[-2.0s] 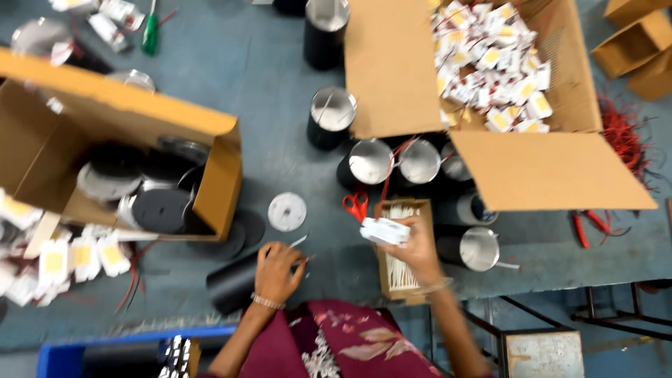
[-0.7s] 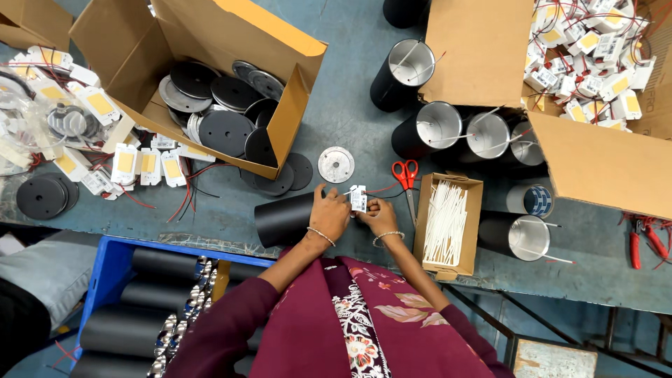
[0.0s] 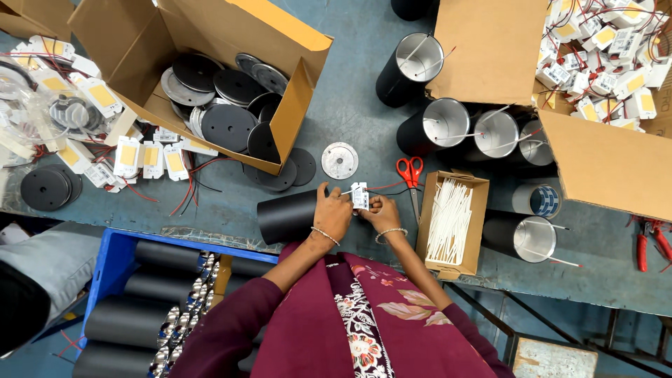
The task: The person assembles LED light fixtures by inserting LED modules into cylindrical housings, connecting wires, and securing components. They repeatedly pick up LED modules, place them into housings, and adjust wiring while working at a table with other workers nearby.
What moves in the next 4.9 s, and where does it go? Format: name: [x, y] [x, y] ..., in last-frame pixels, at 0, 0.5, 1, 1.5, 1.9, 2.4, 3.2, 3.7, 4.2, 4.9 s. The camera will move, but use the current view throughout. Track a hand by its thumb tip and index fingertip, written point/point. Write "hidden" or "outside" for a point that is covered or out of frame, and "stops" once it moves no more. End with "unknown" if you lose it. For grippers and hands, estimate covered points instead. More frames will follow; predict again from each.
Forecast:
left hand: [348, 210]/[348, 210] [348, 214]/[349, 212] [351, 215]/[352, 209] [353, 217]/[353, 210] [354, 194]/[350, 188] [347, 198]/[341, 200] [347, 198]/[342, 197] [351, 200]/[340, 192] [347, 198]/[341, 189] [339, 196]/[336, 194]
right hand: [361, 212]/[369, 203] [360, 211]/[370, 202] [360, 210]/[370, 203] [359, 208]/[369, 203] [358, 208]/[366, 204] [358, 205]/[368, 204] [358, 203]/[368, 205] [356, 202]/[368, 205] [357, 202]/[368, 206] [352, 189]/[372, 209]

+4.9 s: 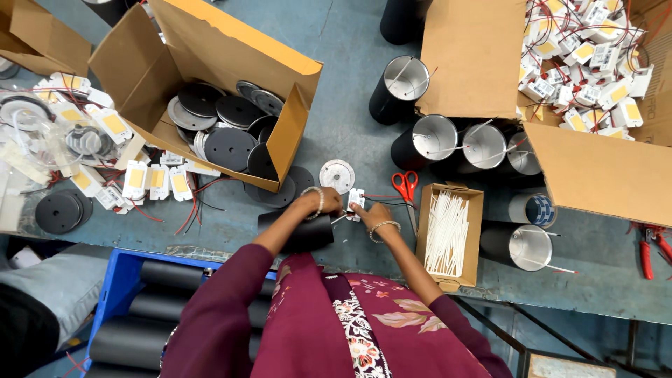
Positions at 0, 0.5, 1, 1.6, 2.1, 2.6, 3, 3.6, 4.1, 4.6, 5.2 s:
black cylindrical housing: [296, 231] [308, 243] [346, 210] [367, 232] [357, 230] [348, 223] stops
white LED module with wires: [356, 203] [357, 196] [367, 212] [378, 246] [380, 238] [380, 236] [382, 230] [377, 235] [377, 236] [378, 232] [383, 225]
yellow adhesive backing paper: hidden hidden [363, 216] [378, 253] [378, 245] [376, 240] [377, 235] [372, 241] [371, 242] [371, 238] [367, 250]
left hand: [338, 213]/[335, 211] [321, 259]/[334, 206] [364, 229]/[346, 201] [360, 251]/[352, 227] [374, 245]/[374, 235] [374, 237]/[372, 229] [369, 235]/[373, 225] [372, 236]/[368, 228] [369, 234]/[367, 225] [367, 235]/[363, 223] [359, 250]/[357, 242]
right hand: [350, 205]/[371, 224] [350, 207]/[363, 204] [398, 230]/[384, 203] [394, 236]/[373, 230] [396, 226]/[376, 217] [395, 223]/[378, 217] [397, 217]/[380, 212] [392, 222]/[377, 215] [389, 221]/[371, 216] [391, 218]/[374, 211] [394, 213]/[375, 207]

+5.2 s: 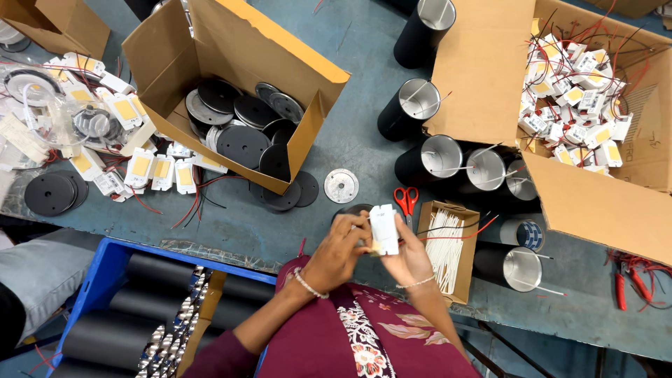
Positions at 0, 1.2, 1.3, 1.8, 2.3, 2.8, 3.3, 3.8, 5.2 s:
black cylindrical housing: [355, 216] [349, 228] [349, 229] [346, 232] [325, 239] [232, 213] [237, 209] stops
white LED module with wires: [384, 230] [353, 222] [353, 223] [341, 229] [327, 237] [278, 225] [228, 213] [228, 213] hidden
yellow adhesive backing paper: [374, 249] [328, 219] [326, 219] [310, 207] [295, 209] [242, 208] [393, 216] [589, 125] hidden
black cylindrical housing: [430, 161] [430, 161] [430, 161] [430, 161] [430, 161] [430, 161] [430, 161] [430, 161] [330, 228]
left hand: [365, 248]/[365, 240] [322, 215]/[333, 208] [321, 215]/[330, 209] [305, 207]/[314, 200] [293, 208]/[297, 196] [234, 209]/[231, 204] [387, 214]/[388, 213] [428, 175]/[397, 129] [344, 243]/[356, 203]
right hand: [400, 217]/[382, 210] [350, 227]/[363, 219] [351, 228]/[360, 222] [346, 233]/[352, 226] [345, 238]/[339, 216] [250, 206]/[249, 193] [404, 217]/[406, 201] [600, 127]/[598, 120] [387, 237]/[381, 232]

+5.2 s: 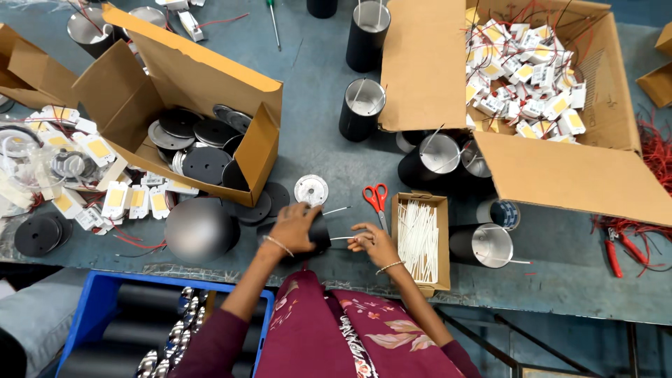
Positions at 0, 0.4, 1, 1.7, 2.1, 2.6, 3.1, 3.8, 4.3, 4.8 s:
black cylindrical housing: [299, 235] [289, 231] [288, 224] [289, 215] [285, 229] stops
white LED module with wires: hidden hidden hidden [525, 83] [364, 216] [357, 211] stops
left hand: [313, 247]/[320, 207] [352, 233]/[352, 229] [346, 219]/[348, 215] [351, 204]/[350, 201] [344, 220]/[343, 219] [342, 216]/[343, 215] [338, 212]/[335, 208] [342, 216]/[336, 210] [343, 216]/[337, 209] [348, 222]/[341, 214]
right hand: [358, 236]/[353, 232] [356, 231]/[357, 232] [543, 89]/[545, 81] [541, 100]/[538, 72] [372, 216]/[355, 209] [356, 222]/[365, 217] [352, 225]/[365, 218] stops

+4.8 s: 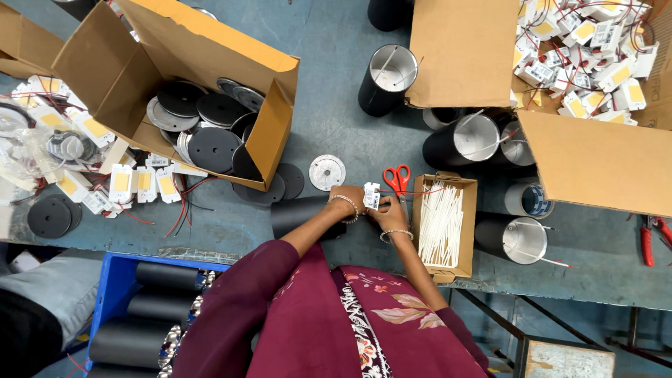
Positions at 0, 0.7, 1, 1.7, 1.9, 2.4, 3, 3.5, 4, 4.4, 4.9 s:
black cylindrical housing: [301, 217] [301, 224] [302, 223] [303, 221] [302, 221] [307, 224] stops
left hand: [365, 210]/[358, 201] [362, 207]/[355, 201] [361, 207]/[354, 201] [365, 210]/[358, 202] [364, 210]/[357, 201] [355, 195]/[352, 191] [355, 192]/[354, 192] [354, 193]/[353, 192] [354, 199]/[352, 199] stops

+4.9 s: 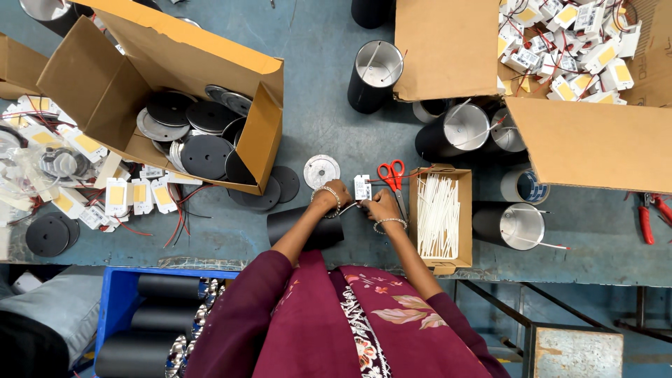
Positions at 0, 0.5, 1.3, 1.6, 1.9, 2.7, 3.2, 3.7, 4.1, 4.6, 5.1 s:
black cylindrical housing: [303, 229] [303, 228] [303, 224] [307, 226] [310, 228] [347, 207] [355, 195] [359, 190] [359, 190] [359, 190] hidden
white LED module with wires: [362, 187] [362, 186] [365, 187] [367, 192] [366, 192] [393, 168] [375, 221] [375, 216] [380, 212] [398, 204] [367, 228]
yellow adhesive backing paper: hidden hidden hidden hidden hidden [391, 165] [374, 224] [372, 219] [377, 216] [368, 223] hidden
left hand: [350, 200]/[344, 199] [352, 200]/[345, 199] [352, 200]/[352, 200] [355, 201]/[351, 205] [352, 212]/[345, 206] [352, 237]/[334, 185] [351, 217]/[347, 207] [369, 214]/[370, 204] [372, 212]/[376, 203] [351, 217]/[357, 213] [524, 51]/[524, 49]
right hand: [361, 202]/[375, 202] [361, 201]/[375, 201] [361, 201]/[375, 201] [361, 194]/[372, 203] [359, 196]/[371, 205] [392, 184]/[390, 170] [393, 217]/[375, 196] [390, 206]/[379, 185] [397, 203]/[383, 184] [418, 196]/[401, 178] [373, 217]/[358, 195]

